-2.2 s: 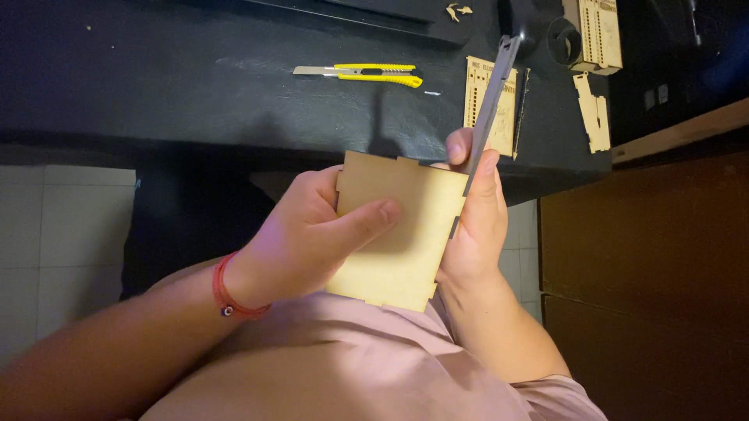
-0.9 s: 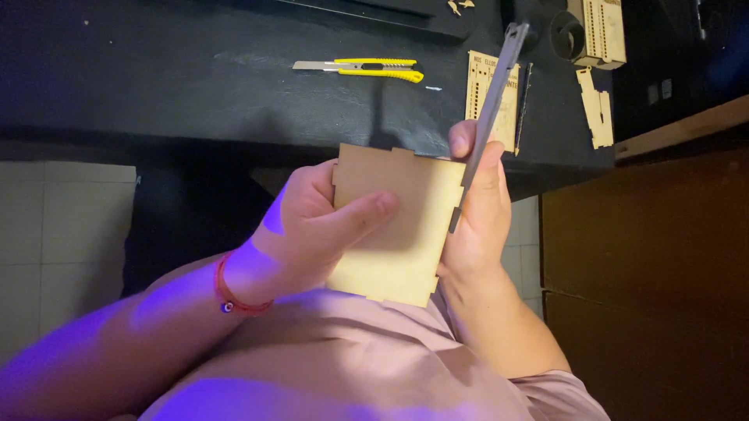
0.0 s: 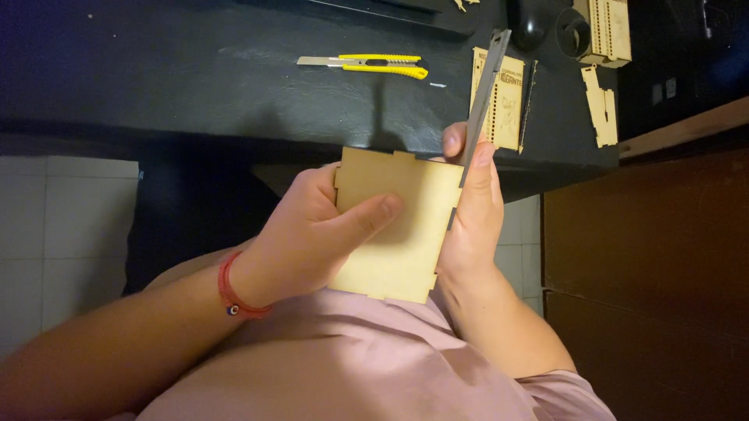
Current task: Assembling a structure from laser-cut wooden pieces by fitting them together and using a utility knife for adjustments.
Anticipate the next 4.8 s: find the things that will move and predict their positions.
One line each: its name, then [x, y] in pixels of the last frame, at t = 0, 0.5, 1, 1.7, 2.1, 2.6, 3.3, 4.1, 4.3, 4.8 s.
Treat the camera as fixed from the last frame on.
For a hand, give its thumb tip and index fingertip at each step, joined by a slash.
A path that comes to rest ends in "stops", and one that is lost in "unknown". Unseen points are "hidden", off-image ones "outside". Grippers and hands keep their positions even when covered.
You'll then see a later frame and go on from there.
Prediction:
plain rectangular wooden panel with tabs: [392, 223] [393, 223] [389, 223] [376, 187] [376, 184] [375, 182] [373, 188] [381, 209] stops
narrow wooden side piece with ring: [475, 126] [474, 126] [468, 128] [446, 172] [440, 175] [438, 175] [435, 182] [454, 193] [454, 198] [437, 214]
left hand: [397, 203]/[412, 188] [394, 203]/[410, 181] [393, 203]/[407, 184] [376, 161]/[384, 145] [375, 160]/[385, 143] [374, 158]/[383, 139] [371, 167]/[379, 141] [377, 198]/[380, 176] [376, 201]/[377, 179] [374, 193]/[390, 170]
right hand: [492, 147]/[447, 162] [492, 143]/[444, 158] [485, 146]/[440, 159] [458, 175]/[419, 175] [447, 184]/[406, 186] [443, 183]/[404, 179] [440, 190]/[405, 185] [440, 202]/[408, 183] [442, 209]/[407, 186] [435, 218]/[422, 150]

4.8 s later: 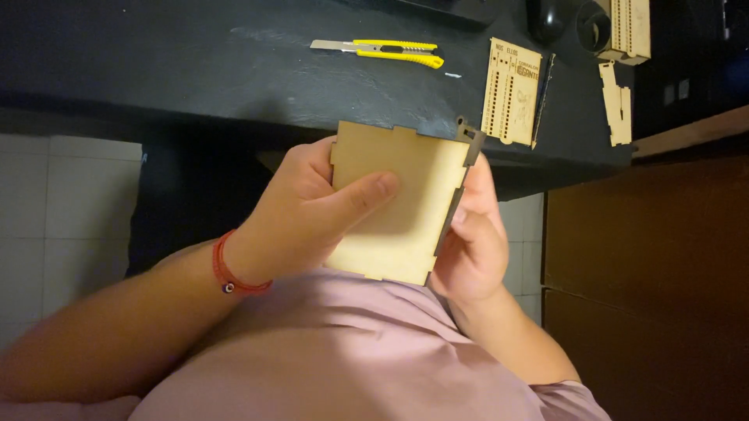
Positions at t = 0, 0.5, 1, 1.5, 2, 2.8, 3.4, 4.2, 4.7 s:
plain rectangular wooden panel with tabs: [393, 202] [392, 203] [379, 189] [389, 192] [392, 197] [390, 190] [395, 193] stops
narrow wooden side piece with ring: [454, 206] [451, 203] [476, 193] [446, 190] [441, 194] stops
left hand: [392, 181]/[407, 158] [395, 189]/[400, 169] [381, 177]/[387, 165] [390, 179]/[389, 182] [393, 180]/[387, 198] [389, 172]/[390, 171] [394, 175]/[389, 186] [397, 180]/[400, 177] [400, 182]/[408, 172]
right hand: [453, 210]/[440, 140] [464, 189]/[451, 158] [474, 174]/[488, 156] [446, 165]/[446, 120] [475, 166]/[442, 123] [471, 167]/[430, 124] [457, 166]/[433, 129] [450, 167]/[434, 134] [448, 168]/[431, 138]

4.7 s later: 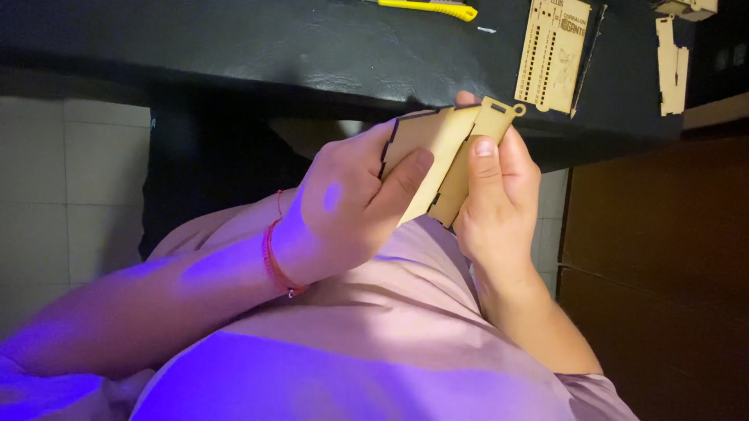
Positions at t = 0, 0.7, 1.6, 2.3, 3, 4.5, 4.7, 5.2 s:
plain rectangular wooden panel with tabs: [423, 165] [429, 168] [450, 183] [443, 161] [448, 159] [410, 179] [399, 187] [393, 179]
narrow wooden side piece with ring: [469, 164] [472, 169] [491, 182] [485, 170] [483, 170] [455, 192] [445, 194] [458, 186]
left hand: [426, 154]/[435, 142] [431, 162]/[435, 157] [453, 190]/[467, 143] [441, 148]/[464, 129] [453, 154]/[454, 168] [413, 156]/[400, 179] [399, 167]/[391, 187] [400, 160]/[412, 148]
right hand: [482, 138]/[462, 102] [503, 145]/[466, 106] [522, 173]/[495, 116] [521, 144]/[488, 99] [523, 149]/[492, 101] [494, 172]/[449, 133] [446, 206]/[427, 174] [448, 205]/[433, 197]

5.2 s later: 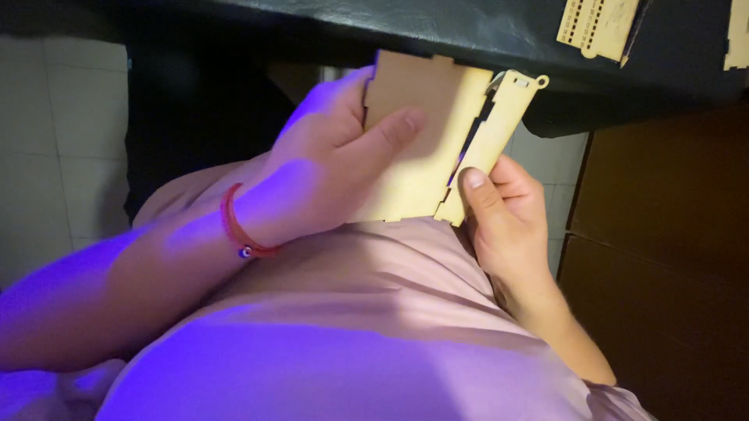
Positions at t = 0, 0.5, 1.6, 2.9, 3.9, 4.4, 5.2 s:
plain rectangular wooden panel with tabs: [412, 140] [405, 144] [403, 149] outside stops
narrow wooden side piece with ring: [485, 150] [482, 151] [483, 159] [404, 101] [411, 38] [346, 51] [294, 46]
left hand: [421, 116]/[435, 102] [408, 112]/[428, 99] [405, 119]/[423, 100] [414, 90]/[429, 81] [353, 60]/[383, 27] [348, 64]/outside [320, 83]/[308, 8]
right hand: [471, 173]/[452, 162] [468, 180]/[439, 158] [466, 187]/[440, 173] [387, 131]/[382, 152] [405, 78]/[392, 62] [362, 91]/[351, 103] outside

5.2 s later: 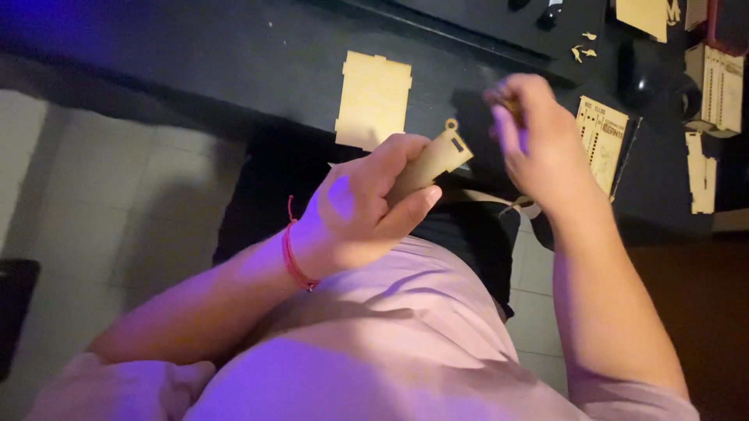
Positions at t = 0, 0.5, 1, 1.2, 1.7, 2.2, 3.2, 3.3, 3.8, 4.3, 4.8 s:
narrow wooden side piece with ring: [419, 173] [459, 224] [462, 250] [462, 254] [461, 259] [460, 262] [461, 269] [462, 271] [466, 283] [458, 272] [459, 259]
yellow utility knife: [507, 105] [495, 260] [475, 272] [470, 277] [467, 282] [465, 286] [463, 292] [463, 294] [460, 302] [462, 302] [482, 279]
left hand: [430, 192]/[428, 157] [482, 315]/[476, 196] [473, 305]/[458, 226] [477, 314]/[460, 230] [474, 310]/[457, 235] [479, 297]/[454, 240] [478, 304]/[453, 247] [479, 303]/[449, 246] [469, 286]/[448, 259] [473, 325]/[455, 248] [490, 291]/[444, 246]
right hand: [498, 115]/[499, 97] [497, 271]/[475, 236] [479, 288]/[477, 277] [473, 292]/[479, 288] [473, 294]/[474, 288] [473, 296]/[458, 276] [474, 304]/[464, 287] [472, 304]/[459, 285] [470, 312]/[464, 299] [483, 324]/[464, 301] [494, 286]/[487, 270]

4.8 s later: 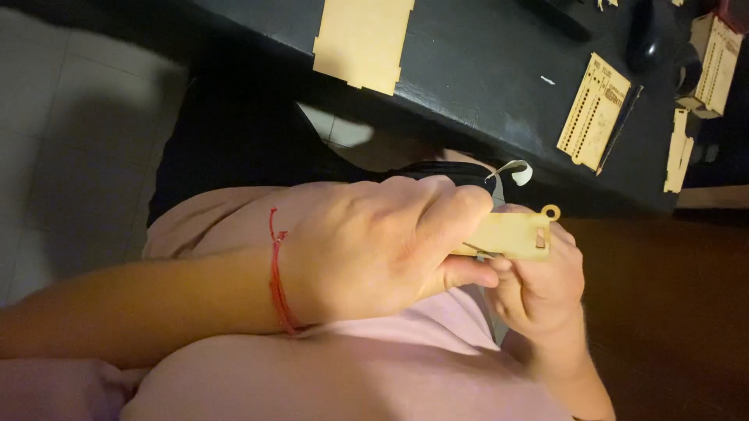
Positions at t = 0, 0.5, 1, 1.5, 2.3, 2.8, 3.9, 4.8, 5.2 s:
narrow wooden side piece with ring: [473, 234] [470, 234] [474, 227] [475, 233] [480, 241] [480, 245] [484, 253] [473, 240] [475, 246]
yellow utility knife: [486, 255] [487, 253] [493, 242] [484, 262] [483, 270] [482, 273] [481, 279] [485, 284] [487, 269]
left hand: [506, 273]/[456, 216] [508, 277]/[437, 231] [500, 266]/[449, 223] [503, 307]/[460, 219] [495, 260]/[475, 217] [472, 229]/[452, 233] [498, 254]/[460, 231] [492, 309]/[457, 221] [505, 296]/[460, 225]
right hand: [498, 263]/[486, 243] [488, 263]/[504, 276] [497, 255]/[486, 258] [491, 271]/[484, 248] [487, 287]/[478, 259] [487, 290]/[477, 267] [471, 283]/[480, 276] [492, 291]/[464, 268] [491, 278]/[498, 269]

